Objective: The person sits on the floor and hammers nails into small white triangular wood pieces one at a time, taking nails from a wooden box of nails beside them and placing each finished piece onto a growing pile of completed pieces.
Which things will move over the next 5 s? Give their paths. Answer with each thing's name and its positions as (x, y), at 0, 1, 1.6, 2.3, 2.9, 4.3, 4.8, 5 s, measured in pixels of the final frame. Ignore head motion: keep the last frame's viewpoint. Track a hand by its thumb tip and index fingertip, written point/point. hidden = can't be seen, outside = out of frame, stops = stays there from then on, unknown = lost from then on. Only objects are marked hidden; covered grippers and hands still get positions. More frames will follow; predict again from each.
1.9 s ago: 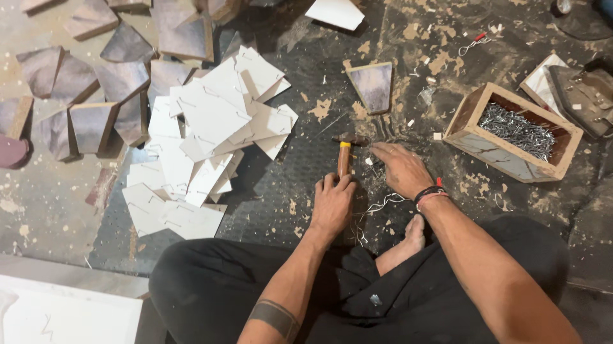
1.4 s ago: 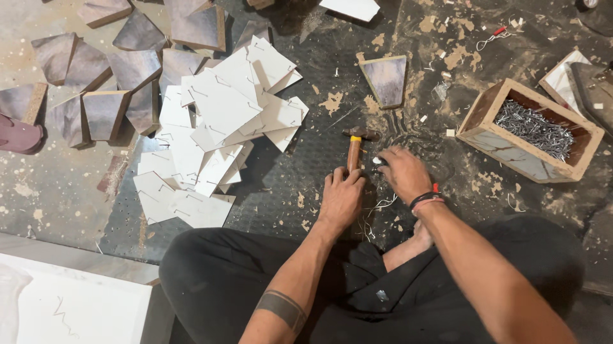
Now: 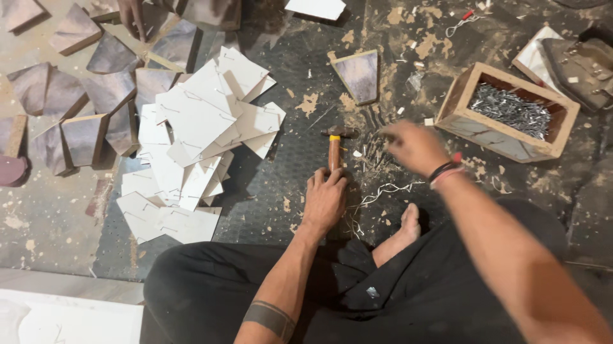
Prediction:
curly white string scrap: (385, 190) (385, 190) (385, 190) (385, 190) (385, 190) (386, 191) (244, 184) (182, 181)
left hand: (340, 192)/(345, 178) (344, 193)/(349, 181) (347, 192)/(350, 180) (347, 193)/(350, 182) (344, 193)/(348, 182) (366, 204)/(364, 201) (198, 146)/(207, 133) (192, 148)/(209, 141)
right hand: (385, 147)/(384, 131) (389, 162)/(395, 157) (368, 165)/(374, 159) (372, 167)/(378, 158) (367, 165)/(378, 159) (392, 160)/(397, 156) (380, 174)/(382, 167) (374, 175)/(381, 166)

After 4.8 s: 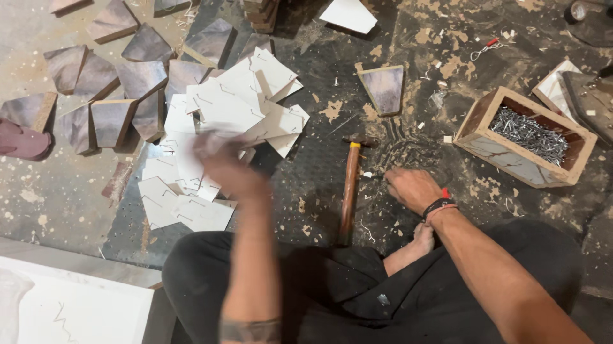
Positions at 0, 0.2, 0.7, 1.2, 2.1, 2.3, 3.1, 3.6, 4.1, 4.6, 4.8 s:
wooden-handled hammer: (350, 186) (350, 186) (352, 183) (400, 179) (410, 160) stops
thick grey trapezoid wood block: (383, 88) (383, 88) (383, 88) (383, 88) (338, 151) (345, 161) (339, 163) (327, 160) (332, 163) (350, 164) (351, 165)
thin white trapezoid panel: (286, 119) (286, 119) (286, 119) (286, 119) (286, 119) (286, 119) (286, 119) (276, 122) (269, 127) (315, 114) (315, 114)
curly white string scrap: (256, 181) (196, 172) (35, 147) stops
left hand: (225, 138)/(233, 127) (215, 141)/(232, 136) (360, 203)/(341, 188) (367, 209)/(362, 202) (339, 174)/(333, 140) (336, 173)/(337, 150) (334, 156)/(321, 148) (335, 162)/(322, 153) (339, 168)/(328, 161) (351, 162)/(338, 159) (351, 169)/(338, 165)
right hand: (392, 187)/(394, 180) (385, 187)/(393, 179) (413, 147)/(432, 126) (392, 163)/(419, 154) (364, 173)/(357, 158) (361, 170)/(357, 154) (366, 144)/(358, 133) (283, 113)/(282, 105) (280, 116)/(278, 108) (368, 117)/(368, 111) (369, 62)/(380, 48)

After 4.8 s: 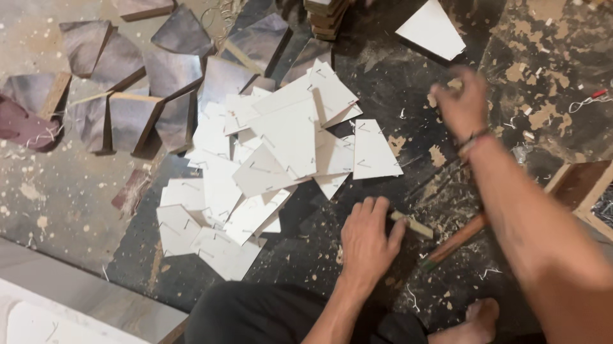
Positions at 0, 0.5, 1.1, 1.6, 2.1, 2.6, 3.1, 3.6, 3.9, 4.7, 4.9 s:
thick grey trapezoid wood block: (412, 226) (404, 239) (401, 244) (391, 209) (384, 209) (382, 208) (378, 206) (375, 203) (375, 204) (381, 204) (382, 206)
thin white trapezoid panel: (431, 31) (463, 32) (470, 60) (411, 187) (404, 192) (405, 192) (402, 190) (397, 187) stops
left hand: (402, 220)/(387, 212) (393, 243)/(380, 232) (383, 247)/(367, 230) (376, 202)/(368, 192) (370, 208)/(367, 180) (371, 198)/(366, 183) (367, 198)/(363, 183) (361, 196)/(355, 183) (383, 204)/(354, 184) (378, 198)/(356, 179) (379, 198)/(357, 179)
right hand: (434, 85)/(449, 70) (435, 80)/(446, 66) (470, 87)/(472, 74) (432, 190)/(435, 185) (411, 193)/(418, 188) (402, 200)/(410, 192) (402, 211)/(404, 204) (398, 206)/(400, 202) stops

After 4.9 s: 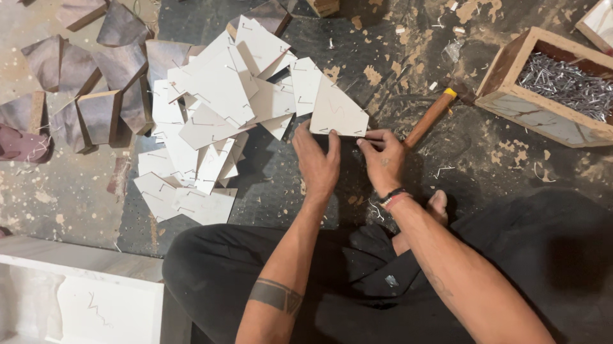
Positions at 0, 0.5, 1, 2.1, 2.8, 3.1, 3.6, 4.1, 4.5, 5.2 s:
wooden-handled hammer: (422, 126) (422, 139) (384, 178) (385, 167) (365, 164) (360, 172) (375, 171) (368, 169) (361, 173) (399, 178)
thick grey trapezoid wood block: (345, 140) (347, 135) (344, 127) (341, 125) (339, 125) (337, 124) (333, 124) (333, 123) (332, 125) (338, 126)
thin white trapezoid panel: (336, 112) (337, 108) (332, 99) (327, 99) (322, 96) (321, 95) (330, 97) (330, 96) (330, 96) (336, 98)
left hand: (333, 131)/(311, 120) (336, 126)/(314, 117) (331, 117)/(308, 109) (328, 117)/(306, 112) (324, 117)/(298, 109) (322, 116)/(294, 109) (313, 123)/(302, 98) (312, 121)/(305, 101) (312, 122)/(307, 102) (314, 125)/(310, 104)
right hand: (360, 141)/(367, 137) (411, 138)/(418, 131) (386, 182)/(375, 175) (389, 182)/(379, 183) (368, 175)/(362, 181) (364, 174)/(359, 187) (380, 170)/(371, 181) (373, 173)/(364, 182) (367, 179)/(359, 187) (403, 192)/(382, 191)

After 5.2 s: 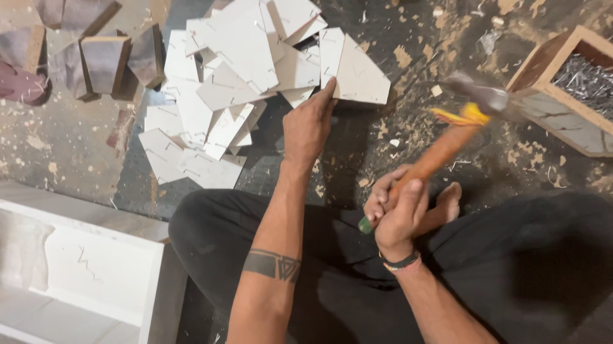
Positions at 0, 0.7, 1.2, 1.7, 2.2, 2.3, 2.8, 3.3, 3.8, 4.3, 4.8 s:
wooden-handled hammer: (431, 161) (379, 159) (421, 157) (375, 151) stops
left hand: (333, 101)/(332, 79) (340, 101)/(338, 80) (340, 102)/(335, 80) (338, 100)/(329, 88) (344, 106)/(344, 90) (345, 105)/(345, 91) stops
right hand: (420, 179)/(397, 177) (388, 165)/(367, 175) (425, 156)/(407, 164) (407, 148)/(411, 140) (442, 125)/(449, 125) (438, 126)/(446, 126) (364, 101)/(365, 93) (360, 98)/(361, 96) (358, 98)/(361, 94) (373, 132)/(386, 121) (368, 139)/(376, 125)

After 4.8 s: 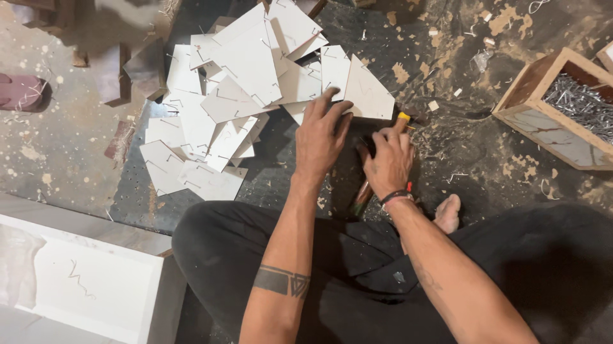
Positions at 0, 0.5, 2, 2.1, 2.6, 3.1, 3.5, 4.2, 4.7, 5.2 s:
wooden-handled hammer: (381, 161) (381, 161) (381, 161) (381, 161) (381, 161) (414, 162) (413, 171) (396, 169) (412, 178) (384, 167)
thick grey trapezoid wood block: (367, 122) (367, 122) (354, 119) (355, 120) (366, 123) (369, 122) (369, 124) (363, 123) (364, 123) (357, 121)
thin white trapezoid panel: (367, 94) (367, 93) (362, 81) (362, 79) (368, 93) (368, 93) (369, 94) (363, 92) (366, 95) (360, 87)
right hand: (366, 152)/(374, 137) (368, 153)/(374, 141) (359, 109)/(361, 98) (360, 106)/(361, 96) (373, 136)/(400, 120) (415, 173)/(408, 154) (406, 178)/(416, 159) (388, 177)/(385, 167) (395, 188)/(408, 161) (378, 177)/(382, 159)

